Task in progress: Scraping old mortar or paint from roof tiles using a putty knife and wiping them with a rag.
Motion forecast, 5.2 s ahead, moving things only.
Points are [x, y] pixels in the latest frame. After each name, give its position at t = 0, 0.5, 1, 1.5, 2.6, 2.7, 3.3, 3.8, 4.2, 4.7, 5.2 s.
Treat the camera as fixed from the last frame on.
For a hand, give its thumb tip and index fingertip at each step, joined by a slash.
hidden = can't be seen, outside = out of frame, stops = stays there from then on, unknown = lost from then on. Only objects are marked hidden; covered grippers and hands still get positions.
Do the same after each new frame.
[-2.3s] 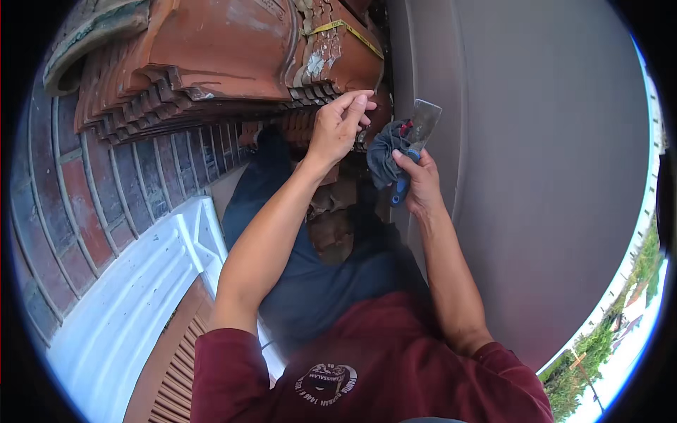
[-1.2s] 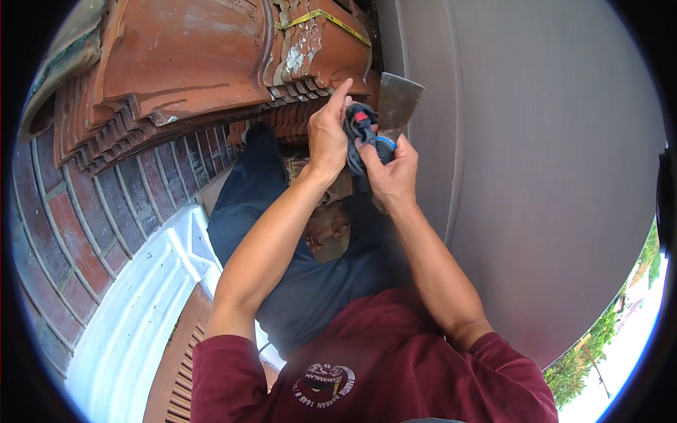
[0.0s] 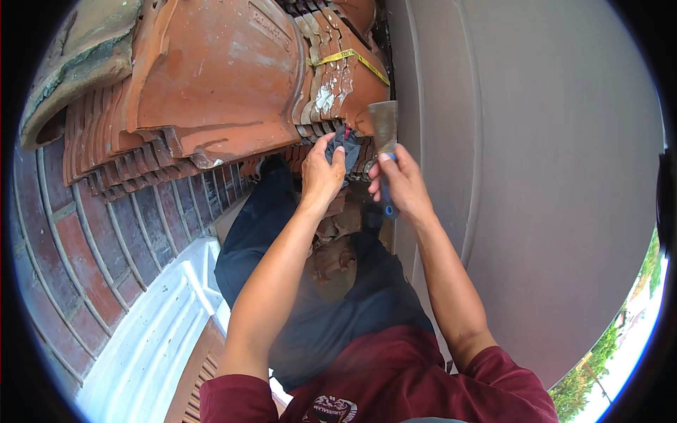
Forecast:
putty knife with blue handle: [386, 157] [356, 140] [351, 140] [347, 152] [345, 152] [344, 147] [346, 139] [349, 144] [353, 142] [348, 150] [345, 146]
dark gray rag with red stripes: [343, 150] [338, 134] [331, 128] [330, 143] [327, 142] [327, 138] [329, 132] [334, 133] [340, 130] [330, 142] [333, 137]
left hand: [341, 147]/[334, 134] [333, 140]/[328, 122] [334, 131]/[324, 116] [339, 138]/[329, 133] [338, 138]/[327, 123] [338, 137]/[328, 123] [341, 130]/[331, 117] [342, 132]/[332, 118] [345, 130]/[336, 115] [336, 137]/[326, 129] [342, 137]/[330, 128]
right hand: [382, 153]/[375, 154] [350, 133]/[347, 143] [347, 136]/[345, 147] [343, 148]/[345, 159] [338, 143]/[338, 154] [338, 142]/[337, 152] [343, 136]/[340, 146] [343, 139]/[342, 150] [347, 138]/[346, 149] [346, 148]/[345, 158] [341, 148]/[342, 157]

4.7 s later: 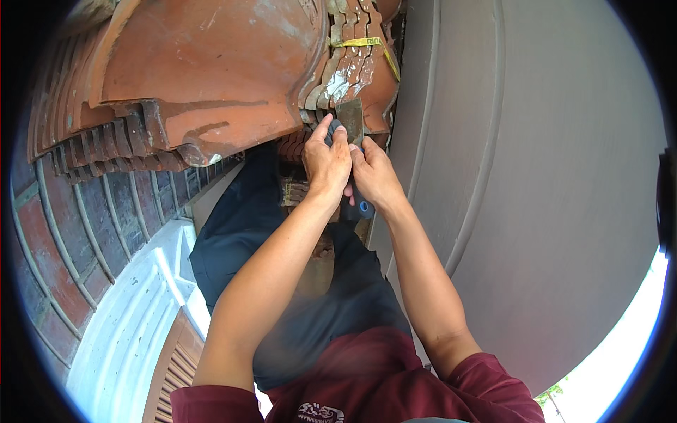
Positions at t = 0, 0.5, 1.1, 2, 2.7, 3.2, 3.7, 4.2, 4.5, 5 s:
putty knife with blue handle: [354, 146] [351, 140] [358, 142] [350, 143] [363, 124] [370, 118] [379, 109] [366, 118] [373, 101] [383, 97]
dark gray rag with red stripes: [334, 132] [338, 128] [342, 131] [334, 134] [345, 125] [360, 128] [346, 124] [337, 118] [349, 125] [341, 120]
left hand: [344, 129]/[332, 117] [350, 130]/[336, 117] [354, 126]/[340, 117] [347, 129]/[335, 120] [355, 121]/[342, 108] [377, 119]/[353, 108] [358, 122]/[331, 110] [348, 122]/[322, 105] [359, 131]/[334, 113] [353, 122]/[325, 105]
right hand: [353, 144]/[349, 153] [346, 142]/[344, 151] [352, 137]/[348, 150] [343, 142]/[339, 152] [362, 126]/[366, 133] [373, 119]/[382, 125] [376, 114]/[382, 119] [370, 119]/[379, 125] [373, 106]/[383, 111] [378, 101]/[386, 107]

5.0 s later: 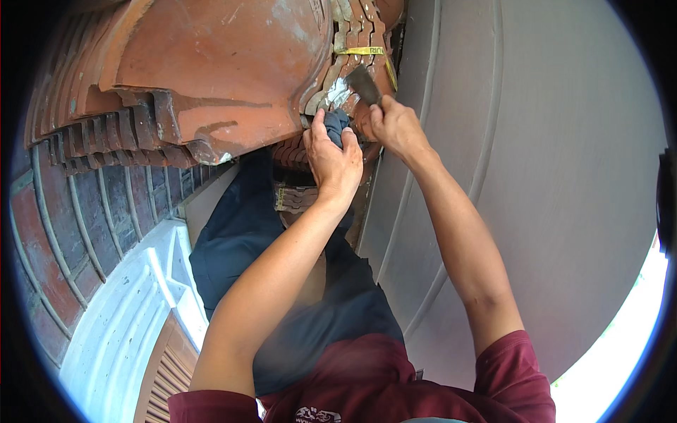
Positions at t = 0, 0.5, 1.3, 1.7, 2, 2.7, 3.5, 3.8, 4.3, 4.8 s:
putty knife with blue handle: [377, 105] [369, 108] [394, 231] [394, 239] [390, 243] [380, 242] [370, 236] [368, 232] [360, 224] [375, 204]
dark gray rag with red stripes: [335, 127] [333, 126] [330, 116] [334, 112] [346, 87] [336, 118] [340, 113] [346, 98] [348, 142] [325, 166]
left hand: [347, 129]/[319, 112] [344, 133]/[314, 114] [331, 132]/[333, 105] [336, 128]/[335, 103] [343, 96]/[346, 73] [335, 124]/[342, 103] [335, 127]/[358, 111] [344, 98]/[349, 79] [347, 151]/[360, 135] [320, 149]/[316, 144]
right hand: [372, 109]/[379, 115] [366, 113]/[373, 116] [390, 225]/[388, 235] [389, 234]/[387, 244] [386, 239]/[383, 248] [374, 239]/[370, 241] [370, 238]/[362, 238] [367, 234]/[359, 236] [361, 227]/[356, 216] [373, 206]/[365, 206]

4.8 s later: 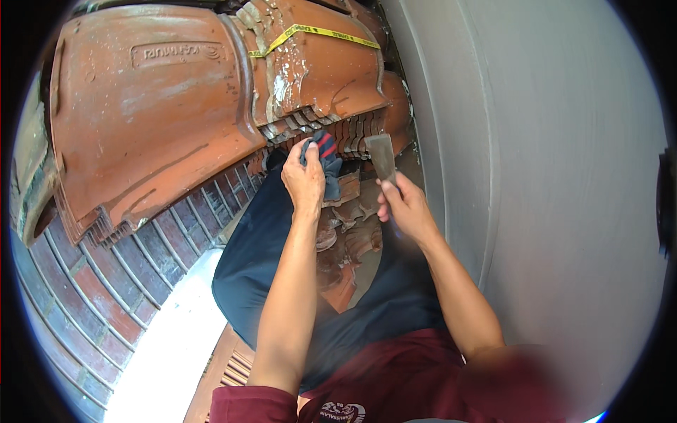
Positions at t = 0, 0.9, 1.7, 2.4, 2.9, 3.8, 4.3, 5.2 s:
putty knife with blue handle: [388, 180] [345, 155] [323, 162] stops
dark gray rag with red stripes: [324, 159] [336, 165] [306, 159] stops
left hand: [308, 145]/[307, 140] [314, 150]/[325, 142] [315, 145]/[317, 151] [314, 148]/[313, 153] [310, 145]/[312, 148] [314, 145]/[313, 148] [313, 143]/[312, 142] [314, 140]/[314, 142]
right hand: [384, 183]/[379, 185] [344, 155]/[345, 149] [320, 158]/[322, 166] [319, 160]/[319, 164] [316, 163]/[318, 163] [318, 160]/[321, 160] [316, 157]/[316, 158] [318, 157]/[324, 155]

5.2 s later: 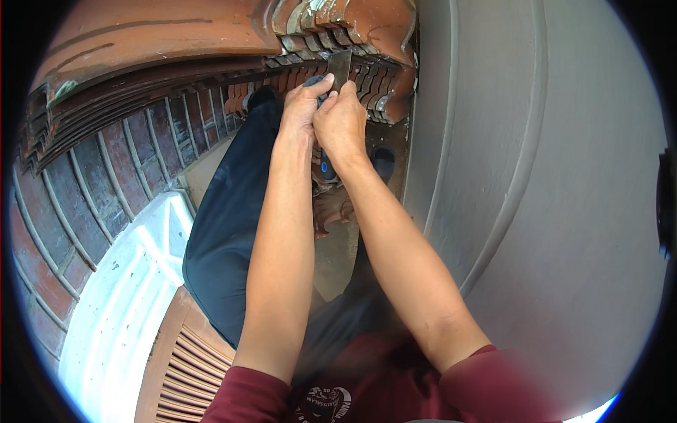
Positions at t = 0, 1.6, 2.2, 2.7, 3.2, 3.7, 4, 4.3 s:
putty knife with blue handle: [334, 98] [423, 159] [403, 161] [415, 172] [321, 100] [312, 72] [304, 67] [302, 66]
dark gray rag with red stripes: [315, 88] [337, 65] [305, 82] [304, 57] [298, 118] [292, 90] [283, 81] [282, 80]
left hand: [331, 74]/[328, 77] [343, 77]/[339, 64] [291, 59]/[276, 50] [299, 65]/[286, 49] [277, 102]/[291, 85] [298, 69]/[291, 62] [292, 64]/[290, 56] [289, 66]/[290, 59]
right hand: [332, 92]/[338, 93] [420, 148]/[415, 155] [395, 154]/[392, 153] [410, 161]/[407, 165] [321, 107]/[317, 79] [316, 89]/[317, 72] [312, 86]/[312, 73] [308, 88]/[311, 80]

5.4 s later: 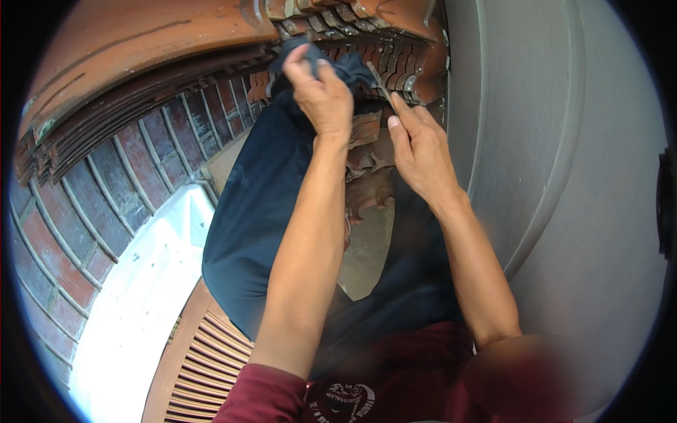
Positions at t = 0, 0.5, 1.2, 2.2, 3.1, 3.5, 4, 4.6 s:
putty knife with blue handle: [396, 111] [367, 75] [320, 65] [318, 58] [376, 96] [358, 88] [361, 83] [356, 82]
dark gray rag with red stripes: [317, 66] [318, 73] [304, 69] hidden [348, 118] [348, 99] [347, 77] [328, 118]
left hand: [321, 60]/[305, 46] [311, 71]/[299, 57] [307, 57]/[303, 49] [300, 53]/[303, 44] [334, 99]/[337, 76] [330, 73]/[331, 52] [369, 68]/[345, 66] [364, 66]/[351, 71]
right hand: [395, 119]/[396, 95] [370, 91]/[367, 64] [322, 75]/[325, 71] [321, 66]/[326, 69] [370, 95]/[371, 94] [349, 78]/[356, 84] [343, 75]/[357, 81] [334, 74]/[354, 79]

